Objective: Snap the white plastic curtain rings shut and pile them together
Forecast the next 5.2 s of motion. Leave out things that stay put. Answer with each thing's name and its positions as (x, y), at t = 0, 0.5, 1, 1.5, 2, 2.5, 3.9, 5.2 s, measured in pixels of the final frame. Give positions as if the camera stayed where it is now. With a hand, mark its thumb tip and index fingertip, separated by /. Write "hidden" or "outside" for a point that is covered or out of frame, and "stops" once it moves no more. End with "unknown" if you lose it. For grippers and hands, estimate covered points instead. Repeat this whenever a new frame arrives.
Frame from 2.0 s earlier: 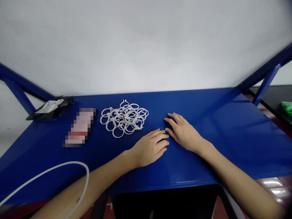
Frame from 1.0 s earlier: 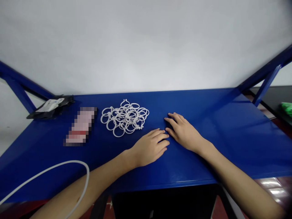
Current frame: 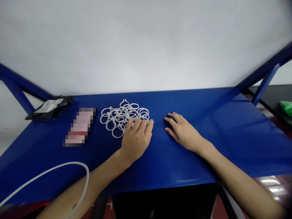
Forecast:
white plastic curtain ring: hidden hidden (159, 127) (161, 128) (161, 134) (160, 137) (173, 116) (187, 111)
white plastic curtain ring: hidden hidden hidden hidden hidden hidden (157, 125) (160, 130)
left hand: (149, 126)/(153, 121) (158, 136)/(162, 137) (153, 129)/(156, 123) (156, 130)/(158, 129) (158, 134)/(160, 135) (157, 135)/(158, 140) (151, 127)/(154, 123) (154, 128)/(156, 127)
right hand: (166, 128)/(164, 118) (159, 136)/(157, 131) (164, 131)/(166, 133) (162, 131)/(161, 133) (163, 134)/(164, 135) (162, 140)/(162, 140) (169, 122)/(169, 119) (163, 130)/(161, 129)

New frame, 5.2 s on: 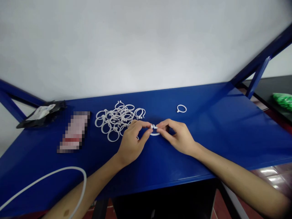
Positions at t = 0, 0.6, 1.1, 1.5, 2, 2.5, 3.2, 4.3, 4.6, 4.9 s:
white plastic curtain ring: (155, 130) (154, 135) (177, 106) (179, 109) stops
white plastic curtain ring: hidden hidden hidden hidden (152, 131) (157, 136) (153, 131) (156, 134) (160, 120) (174, 109)
left hand: (150, 128)/(152, 127) (151, 133)/(155, 137) (139, 121)/(140, 118) (139, 119)/(139, 118) (152, 135)/(153, 136) (153, 136)/(157, 137) (153, 131)/(155, 129) (153, 135)/(160, 131) (146, 125)/(151, 117) (143, 123)/(144, 119)
right hand: (158, 129)/(157, 129) (158, 136)/(157, 139) (176, 110)/(176, 109) (177, 108)/(178, 108) (159, 135)/(152, 129) (158, 137)/(158, 134) (157, 132)/(157, 132) (158, 135)/(160, 138) (159, 124)/(161, 125) (174, 111)/(176, 110)

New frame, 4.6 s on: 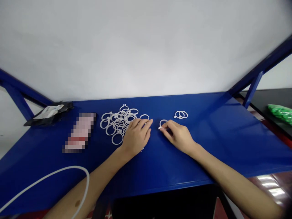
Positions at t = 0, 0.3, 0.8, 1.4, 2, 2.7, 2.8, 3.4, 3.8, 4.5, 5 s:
white plastic curtain ring: (164, 124) (177, 114) (173, 113) stops
white plastic curtain ring: (144, 118) (145, 120) (153, 126) (160, 136) (160, 133) (157, 135) (159, 130) (177, 116) stops
left hand: (149, 128)/(154, 121) (146, 127)/(147, 123) (154, 133)/(155, 132) (157, 138)/(158, 137) (154, 134)/(157, 132) (154, 135)/(158, 133) (153, 133)/(154, 130) (146, 130)/(147, 129) (154, 137)/(157, 137) (154, 134)/(154, 131) (154, 135)/(156, 138)
right hand: (162, 128)/(163, 129) (176, 116)/(178, 115) (162, 132)/(160, 124) (161, 137)/(159, 135) (160, 136)/(160, 135) (159, 136)/(158, 137) (159, 134)/(158, 134) (172, 118)/(171, 115) (159, 139)/(152, 129) (159, 136)/(158, 134) (160, 139)/(158, 139)

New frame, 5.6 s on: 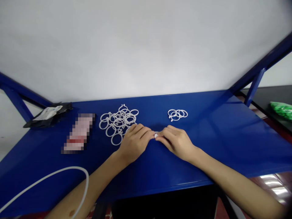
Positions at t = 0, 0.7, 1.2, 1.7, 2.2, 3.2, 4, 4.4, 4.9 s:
white plastic curtain ring: (156, 135) hidden hidden (172, 124) stops
white plastic curtain ring: hidden (135, 144) (139, 144) (152, 141) (157, 139) (155, 138) (156, 133) (166, 119) (164, 119)
left hand: (151, 134)/(153, 134) (135, 125)/(139, 123) (146, 155)/(146, 144) (153, 146)/(155, 147) (153, 138)/(154, 136) (152, 136)/(153, 140) (152, 135)/(149, 130) (145, 136)/(146, 132) (153, 141)/(157, 142)
right hand: (158, 138)/(158, 137) (163, 128)/(162, 123) (161, 133)/(159, 129) (159, 140)/(154, 134) (157, 141)/(155, 141) (157, 140)/(154, 144) (158, 137)/(155, 136) (168, 123)/(167, 119) (162, 139)/(153, 135)

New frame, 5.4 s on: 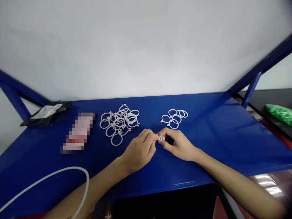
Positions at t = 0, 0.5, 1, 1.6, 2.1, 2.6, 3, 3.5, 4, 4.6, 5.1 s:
white plastic curtain ring: (161, 138) (160, 138) (158, 138) (157, 143) (170, 120) (169, 119) (169, 119) (169, 119) (169, 119) hidden hidden
white plastic curtain ring: hidden hidden hidden hidden hidden (156, 136) (158, 135) (157, 138) (157, 142) (169, 119) hidden
left hand: (153, 139)/(158, 139) (157, 138)/(157, 141) (155, 136)/(157, 138) (156, 140)/(154, 148) (137, 127)/(139, 123) (153, 139)/(159, 138) (152, 136)/(156, 134) (155, 135)/(157, 137) (155, 139)/(156, 145) (137, 122)/(137, 114) (137, 119)/(138, 119)
right hand: (160, 140)/(160, 140) (160, 142)/(160, 141) (160, 138)/(159, 140) (160, 145)/(159, 148) (170, 122)/(170, 119) (160, 140)/(156, 132) (161, 137)/(159, 134) (159, 138)/(158, 140) (160, 142)/(157, 146) (170, 120)/(167, 118) (165, 127)/(162, 127)

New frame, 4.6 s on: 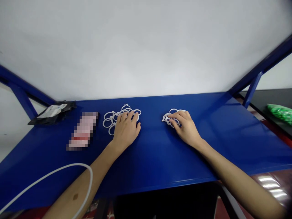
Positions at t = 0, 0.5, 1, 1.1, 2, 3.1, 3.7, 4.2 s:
white plastic curtain ring: (137, 113) (137, 114) (159, 132) (161, 132) (160, 136) hidden hidden hidden
left hand: (138, 122)/(138, 114) (138, 118)/(139, 119) (151, 135)/(156, 138) (153, 136)/(157, 138) (156, 136)/(158, 139) (136, 122)/(139, 119) (154, 135)/(156, 135) (153, 132)/(156, 130)
right hand: (170, 120)/(167, 117) (166, 126)/(162, 126) (163, 131)/(160, 126) (164, 131)/(161, 128) (162, 139)/(161, 140) (168, 124)/(168, 121) (159, 139)/(157, 135) (161, 134)/(160, 131)

